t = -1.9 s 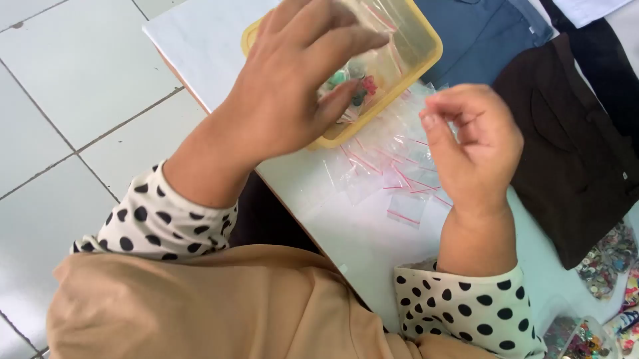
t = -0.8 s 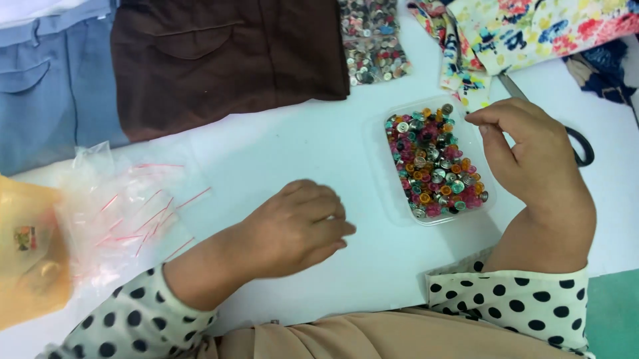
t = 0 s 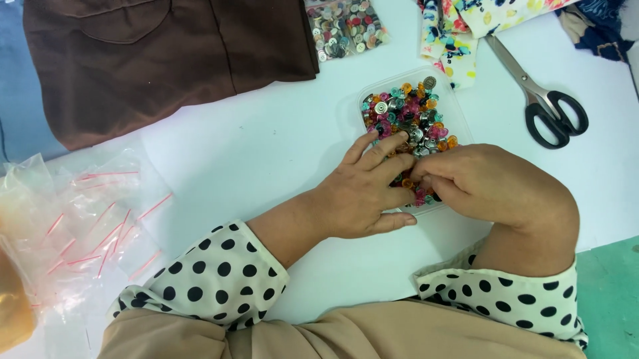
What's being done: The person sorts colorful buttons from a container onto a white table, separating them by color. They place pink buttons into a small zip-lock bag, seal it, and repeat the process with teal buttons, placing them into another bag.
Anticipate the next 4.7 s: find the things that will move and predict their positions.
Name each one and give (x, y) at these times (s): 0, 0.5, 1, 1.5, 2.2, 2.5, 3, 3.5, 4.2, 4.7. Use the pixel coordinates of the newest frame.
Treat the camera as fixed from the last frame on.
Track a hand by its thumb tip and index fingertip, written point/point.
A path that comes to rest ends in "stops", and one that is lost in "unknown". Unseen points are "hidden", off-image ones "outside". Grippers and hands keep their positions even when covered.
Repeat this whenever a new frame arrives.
pink button: hidden hidden hidden hidden hidden hidden (313, 210) (298, 198) hidden hidden
left hand: (415, 219)/(403, 201) (393, 169)/(390, 154) (391, 167)/(391, 146) (386, 160)/(385, 146) (386, 159)/(382, 148) (391, 157)/(385, 146) (312, 218)/(307, 206) (289, 213)/(285, 199) (316, 192)/(316, 187) (380, 134)/(368, 140)
right hand: (435, 179)/(419, 193) (454, 123)/(429, 120) (440, 139)/(424, 133) (406, 150)/(397, 148) (404, 151)/(405, 150) (407, 148)/(403, 137) (310, 218)/(308, 217) (301, 213)/(295, 210) (426, 138)/(417, 127) (424, 160)/(423, 157)

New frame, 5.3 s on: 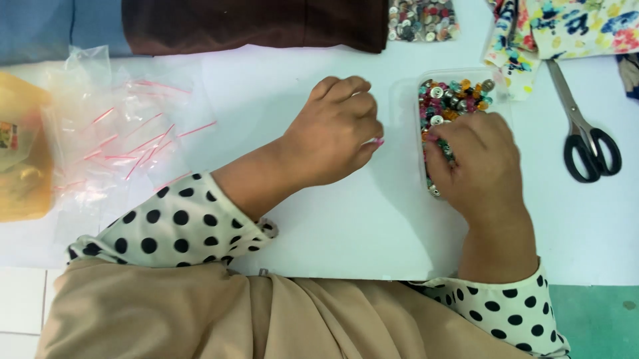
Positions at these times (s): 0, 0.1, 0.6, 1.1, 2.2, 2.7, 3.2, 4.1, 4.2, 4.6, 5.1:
pink button: (379, 142) (340, 159) (321, 157) stops
pink button: (426, 137) (376, 161) (330, 160) stops
left hand: (374, 137)/(372, 137) (336, 160)/(332, 152) (307, 172)/(305, 168) (309, 166)/(309, 160) (445, 155)/(450, 160) (295, 157)/(293, 153) (301, 162)/(298, 158) (423, 148)/(420, 154) (423, 156)/(423, 158) (429, 151)/(428, 152) (313, 148)/(311, 143)
right hand: (432, 137)/(435, 132) (374, 163)/(377, 155) (315, 178)/(318, 172) (467, 136)/(459, 125) (480, 146)/(474, 137) (330, 176)/(332, 174) (326, 169)/(327, 165) (437, 172)/(438, 169) (439, 169)/(437, 164) (452, 159)/(459, 157) (354, 162)/(350, 156)

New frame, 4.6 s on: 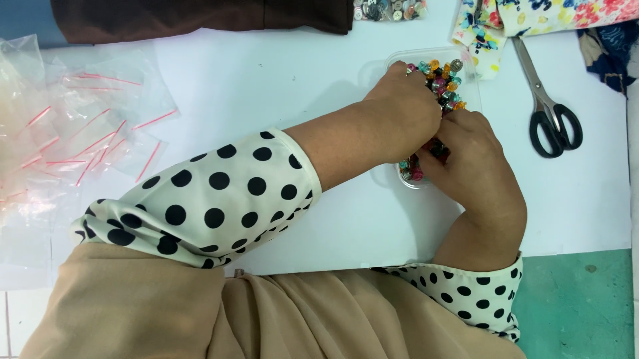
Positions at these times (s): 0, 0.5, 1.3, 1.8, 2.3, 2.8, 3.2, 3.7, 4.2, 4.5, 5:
pink button: hidden (341, 152) hidden hidden hidden hidden hidden hidden hidden (278, 146) (278, 146)
pink button: hidden hidden hidden hidden hidden hidden hidden hidden (308, 142) (249, 154) (250, 155)
pink button: hidden hidden hidden hidden hidden hidden hidden hidden hidden (357, 132) (262, 161)
left hand: (402, 139)/(401, 141) (284, 143)/(282, 138) (263, 148)/(260, 141) (336, 144)/(339, 134) (397, 131)/(395, 145) (397, 143)/(401, 144) (402, 129)/(393, 139) (396, 130)/(395, 137) (302, 148)/(302, 141) (246, 158)/(249, 150) (245, 146)/(244, 150)
right hand: (424, 147)/(431, 145) (326, 157)/(322, 150) (278, 144)/(273, 135) (404, 150)/(410, 121) (431, 145)/(440, 154) (414, 154)/(418, 154) (416, 149)/(415, 149) (408, 145)/(407, 144) (405, 151)/(393, 141) (354, 138)/(352, 122) (255, 158)/(252, 149)

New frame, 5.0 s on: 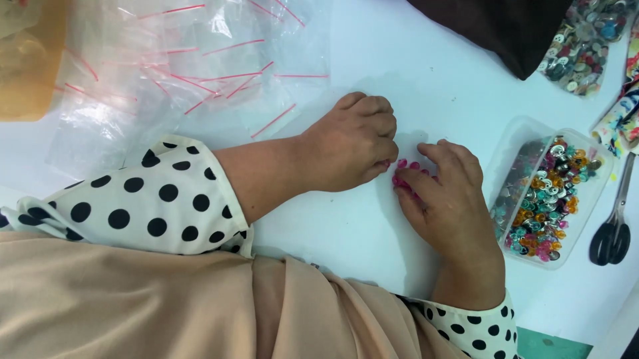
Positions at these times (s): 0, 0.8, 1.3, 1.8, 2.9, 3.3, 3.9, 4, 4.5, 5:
small clear zip-lock bag: hidden hidden hidden hidden hidden hidden (104, 90) (88, 93) (303, 165) (503, 150)
left hand: (390, 159)/(385, 161) (380, 171)/(393, 157) (378, 172)/(391, 159) (379, 173)/(392, 159) (392, 206)/(419, 206) (233, 291)/(259, 280) (143, 252)/(166, 241) (141, 254)/(165, 243) (223, 270)/(210, 231) (486, 200)/(538, 110)
right hand: (402, 181)/(404, 171) (422, 204)/(436, 164) (399, 202)/(424, 160) (416, 189)/(424, 162) (431, 167)/(441, 156) (290, 206)/(289, 197) (115, 85)/(109, 85) (106, 87)/(99, 91) (323, 178)/(329, 179) (492, 167)/(503, 176)

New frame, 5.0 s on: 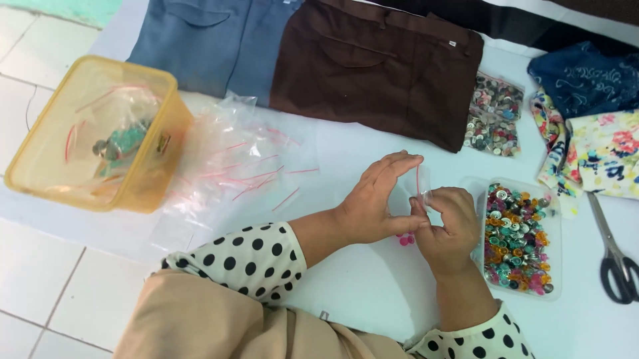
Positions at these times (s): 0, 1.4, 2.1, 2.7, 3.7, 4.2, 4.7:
small clear zip-lock bag: (415, 185) (397, 180) (395, 211) (377, 154) (429, 167) (403, 173) (385, 145)
left hand: (423, 221)/(420, 159) (401, 199)/(399, 161) (407, 235)/(416, 193) (382, 171)/(381, 135) (431, 206)/(447, 136) (401, 200)/(422, 158) (397, 172)/(405, 124)
right hand: (415, 197)/(420, 201) (410, 234)/(405, 221) (412, 217)/(417, 202) (402, 239)/(400, 218) (394, 235)/(398, 229) (456, 185)/(457, 177) (433, 178)/(435, 173)

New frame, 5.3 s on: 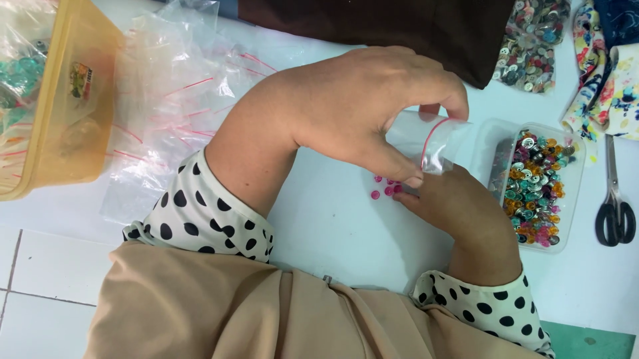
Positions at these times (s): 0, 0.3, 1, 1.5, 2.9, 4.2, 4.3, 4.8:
small clear zip-lock bag: (427, 143) (429, 143) (440, 172) (435, 121) (438, 157) (425, 115) (428, 121) (381, 18)
left hand: (412, 180)/(452, 124) (415, 185)/(454, 128) (428, 204)/(462, 161) (425, 162)/(468, 103) (427, 182)/(453, 140) (417, 155)/(448, 99) (416, 162)/(452, 104) (387, 73)/outside
right hand: (398, 192)/(398, 164) (406, 181)/(411, 179) (472, 179)/(491, 173) (401, 195)/(402, 170) (457, 159)/(468, 156) (493, 156)/(502, 163) (506, 138)/(522, 146) (425, 66)/(427, 67)

